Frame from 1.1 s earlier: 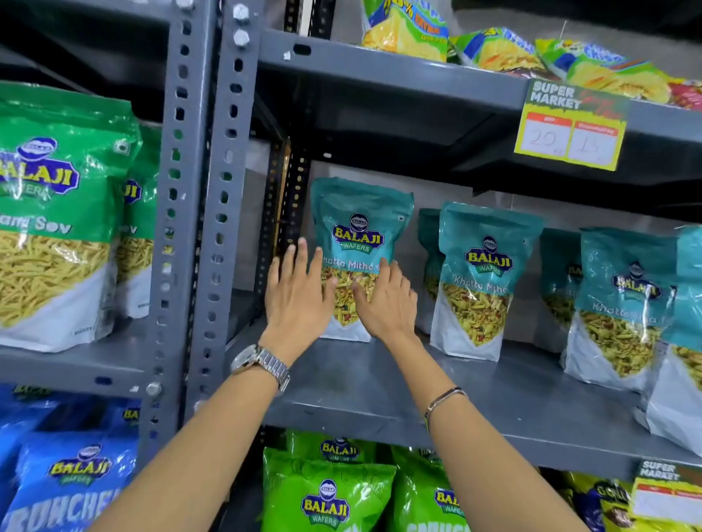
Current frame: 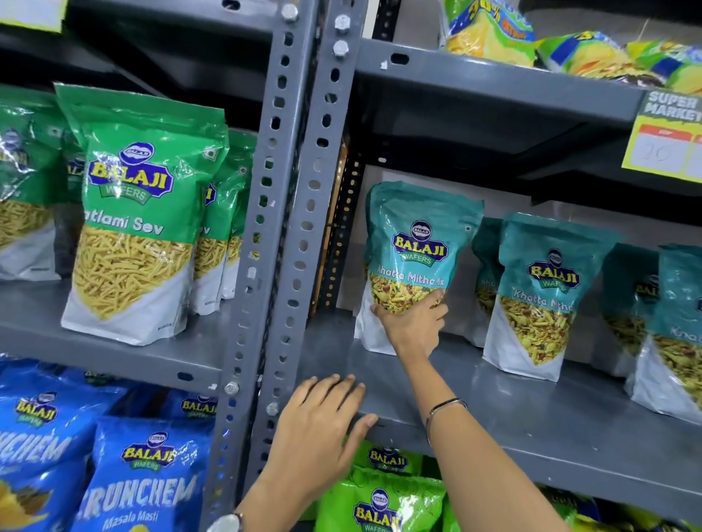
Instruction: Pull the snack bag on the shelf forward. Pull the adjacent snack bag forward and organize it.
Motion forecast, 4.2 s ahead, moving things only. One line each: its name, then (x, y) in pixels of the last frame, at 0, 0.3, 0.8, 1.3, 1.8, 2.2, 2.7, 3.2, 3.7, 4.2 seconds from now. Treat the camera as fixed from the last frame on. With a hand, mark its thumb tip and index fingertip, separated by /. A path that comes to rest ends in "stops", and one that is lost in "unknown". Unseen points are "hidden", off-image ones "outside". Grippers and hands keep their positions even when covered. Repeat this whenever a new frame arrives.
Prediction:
teal Balaji Khatta Mitha snack bag: (412, 269) (418, 275) (430, 288) stops
teal Balaji Khatta Mitha snack bag: (544, 297) (544, 297) (544, 297) (544, 297) (544, 297) (544, 297) (544, 297) (546, 297) (541, 295) (576, 311)
left hand: (370, 408)/(357, 394) (368, 411)/(346, 398) (368, 414)/(339, 403) (371, 414)/(341, 407) (372, 419)/(343, 404) (364, 422)/(347, 370) (531, 435)/(522, 400) (548, 447)/(507, 429) (537, 447)/(507, 422) (544, 447)/(504, 426)
right hand: (372, 305)/(445, 290) (371, 314)/(454, 300) (373, 331)/(476, 316) (374, 335)/(481, 315) (379, 340)/(483, 320) (400, 326)/(497, 311) (561, 319)/(612, 324) (529, 320)/(584, 318) (509, 325)/(571, 317) (534, 348)/(615, 336)

